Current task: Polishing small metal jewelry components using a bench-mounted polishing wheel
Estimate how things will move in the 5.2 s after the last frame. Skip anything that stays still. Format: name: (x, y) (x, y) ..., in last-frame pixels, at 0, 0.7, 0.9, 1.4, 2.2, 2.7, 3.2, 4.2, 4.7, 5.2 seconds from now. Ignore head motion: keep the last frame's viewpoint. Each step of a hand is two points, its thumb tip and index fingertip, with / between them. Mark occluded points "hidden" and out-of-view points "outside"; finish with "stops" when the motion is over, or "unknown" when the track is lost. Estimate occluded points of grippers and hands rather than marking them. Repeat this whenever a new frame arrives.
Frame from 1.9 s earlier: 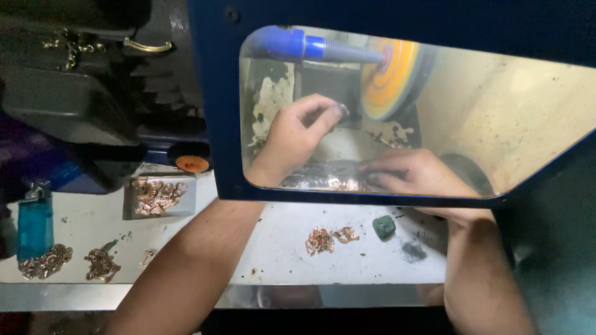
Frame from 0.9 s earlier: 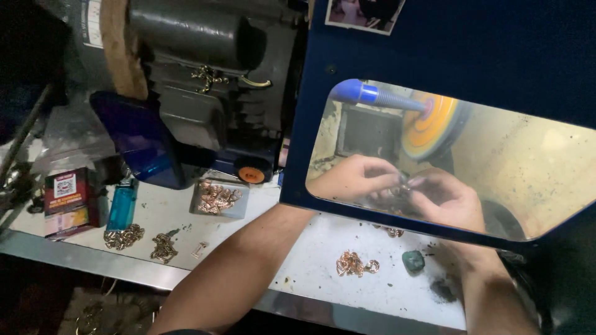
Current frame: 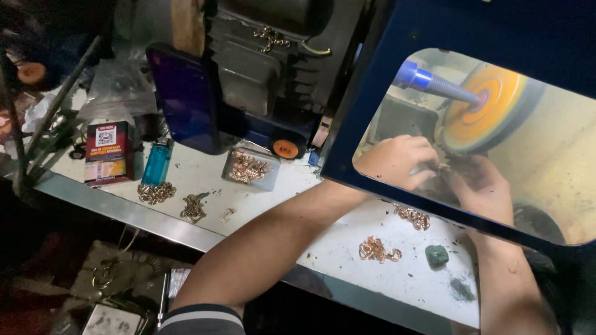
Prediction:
small rose-gold jewelry component: (441, 167) (435, 169) (432, 168) (434, 169) (439, 155) (440, 157) (441, 149) (450, 155) (442, 148) (427, 168)
left hand: (433, 176)/(433, 168) (223, 182)/(196, 155) (225, 183)/(202, 155) (220, 183)/(202, 160) (424, 153)/(423, 146) (434, 160)/(437, 153) (436, 150)/(433, 139) (451, 152)/(455, 143) (444, 145)/(444, 139) (426, 168)/(416, 162)
right hand: (445, 170)/(452, 159) (437, 172)/(441, 167) (436, 170)/(438, 165) (437, 172)/(440, 166) (443, 163)/(444, 155) (441, 159)/(429, 153) (438, 155)/(434, 155) (444, 165)/(446, 168) (440, 164)/(441, 169) (430, 171)/(438, 161)

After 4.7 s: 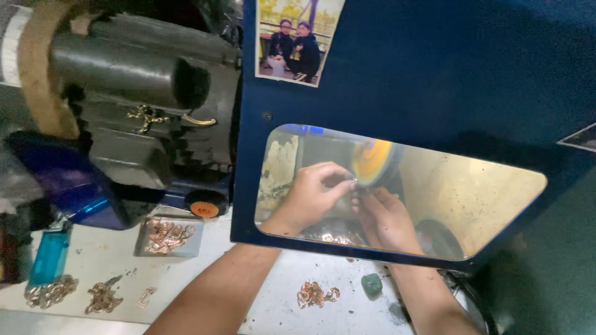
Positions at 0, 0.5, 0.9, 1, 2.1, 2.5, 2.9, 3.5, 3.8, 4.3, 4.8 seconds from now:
dark blue smartphone: (67, 181) (67, 181) (67, 181) (67, 181) (64, 197) (63, 192) (63, 186) (66, 183) stops
small rose-gold jewelry component: (356, 183) (348, 200) hidden hidden (359, 211) (361, 212) (361, 212) (347, 192) (357, 190) (355, 188) (341, 175)
left hand: (354, 182)/(354, 176) (346, 203)/(339, 197) (308, 282)/(308, 270) outside/(280, 334) (9, 196)/(19, 193) (6, 198)/(17, 181) (8, 181)/(9, 187) (288, 318)/(280, 311) (351, 196)/(348, 184) (354, 186)/(354, 180) (342, 181)/(339, 175)
right hand: (361, 194)/(363, 199) (352, 204)/(359, 192) (356, 222)/(356, 217) (359, 221)/(359, 218) (366, 220)/(361, 211) (369, 220)/(367, 214) (368, 220)/(366, 214) (353, 196)/(351, 194) (357, 198)/(360, 190) (360, 187)/(355, 189) (358, 213)/(359, 198)

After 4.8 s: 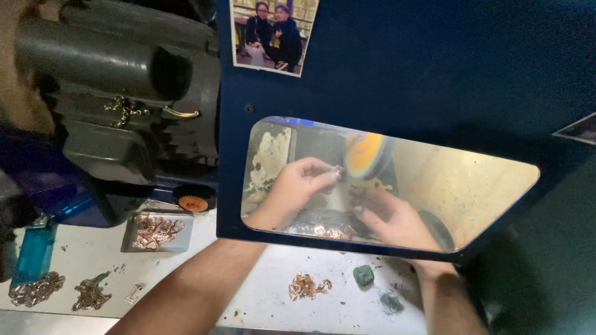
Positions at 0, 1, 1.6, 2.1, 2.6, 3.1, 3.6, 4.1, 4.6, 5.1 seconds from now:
green polishing compound block: (363, 275) (347, 183) (352, 227) (349, 287) stops
small rose-gold jewelry component: (338, 170) (321, 157) (334, 168) (342, 181) (346, 177) (350, 189) (349, 179) stops
left hand: (339, 177)/(336, 170) (322, 161)/(319, 158) (331, 168)/(330, 165) (339, 179)/(340, 177) (347, 181)/(349, 181) (345, 189)/(346, 183) (350, 180)/(350, 177) (349, 186)/(349, 181) (348, 188)/(351, 181) (349, 183)/(351, 182)
right hand: (355, 209)/(356, 193) (348, 185)/(349, 176) (357, 236)/(355, 213) (345, 195)/(345, 182) (348, 183)/(348, 180) (350, 197)/(351, 191) (352, 183)/(347, 182) (351, 191)/(349, 193) (347, 194)/(346, 193) (350, 184)/(351, 185)

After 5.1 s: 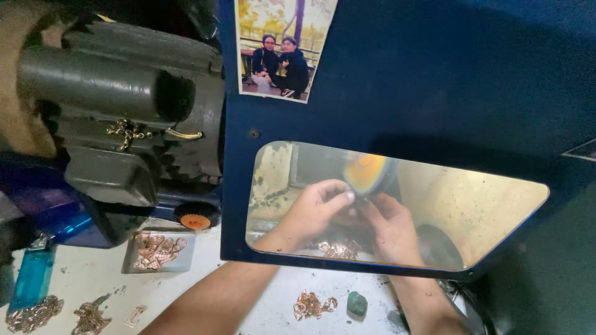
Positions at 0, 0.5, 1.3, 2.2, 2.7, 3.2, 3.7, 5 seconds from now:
small rose-gold jewelry component: (354, 195) (351, 188) (350, 186) (352, 190) (356, 201) (350, 187) (354, 213) (354, 215)
left hand: (354, 196)/(356, 195) (356, 197)/(357, 192) (353, 188)/(355, 189) (357, 192)/(359, 192) (353, 206)/(358, 202) (350, 187)/(351, 182) (347, 210)/(355, 204) (349, 213)/(358, 203)
right hand: (354, 197)/(356, 198) (357, 197)/(353, 192) (358, 198)/(353, 194) (356, 203)/(356, 203) (351, 214)/(354, 216) (358, 195)/(357, 197) (353, 228)/(347, 221) (353, 220)/(357, 200)

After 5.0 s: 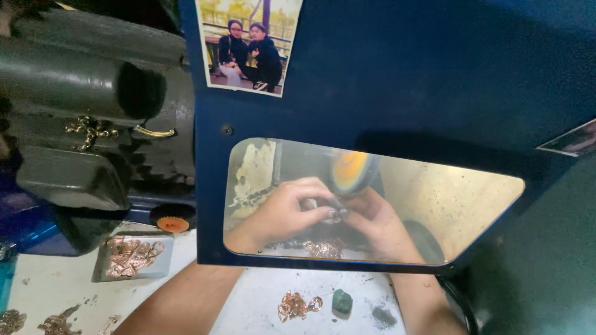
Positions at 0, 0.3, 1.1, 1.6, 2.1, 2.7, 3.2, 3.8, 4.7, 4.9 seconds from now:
small rose-gold jewelry component: (338, 213) (335, 207) (336, 191) (337, 194) (343, 198) (335, 199) (336, 203) (340, 196) (336, 194) (341, 200)
left hand: (333, 212)/(342, 201) (333, 206)/(338, 197) (333, 192)/(334, 186) (336, 193)/(337, 193) (339, 199)/(341, 197) (333, 198)/(329, 196) (329, 199)/(338, 195) (334, 195)/(333, 191) (330, 195)/(329, 191) (333, 201)/(334, 196)
right hand: (338, 218)/(341, 198) (334, 213)/(333, 204) (340, 196)/(340, 198) (342, 197)/(342, 200) (342, 206)/(342, 195) (333, 203)/(340, 204) (335, 209)/(328, 202) (345, 194)/(344, 198) (339, 196)/(341, 205) (344, 202)/(340, 199)

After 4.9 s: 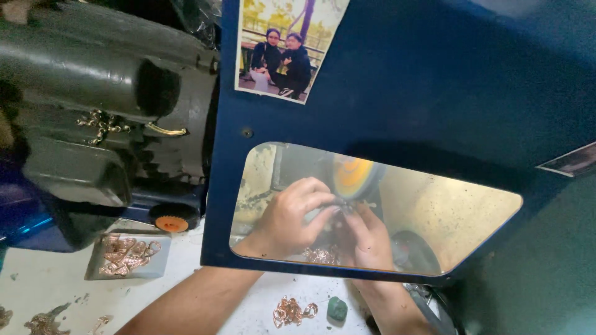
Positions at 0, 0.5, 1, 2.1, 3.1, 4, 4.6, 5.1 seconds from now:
small rose-gold jewelry component: (343, 207) (346, 206) (332, 237) hidden hidden hidden hidden hidden
small rose-gold jewelry component: (311, 310) (311, 310) (311, 310) (335, 213) (333, 217) (335, 211) (340, 205) (344, 207)
left hand: (335, 207)/(337, 202) (338, 208)/(340, 202) (322, 196)/(318, 202) (332, 208)/(332, 206) (330, 212)/(332, 207) (331, 209)/(335, 202) (340, 205)/(338, 200) (341, 208)/(341, 203)
right hand: (344, 208)/(341, 205) (346, 211)/(342, 207) (340, 240)/(333, 234) (329, 231)/(329, 219) (333, 223)/(340, 213) (330, 214)/(332, 210) (342, 207)/(344, 206) (342, 206)/(349, 209)

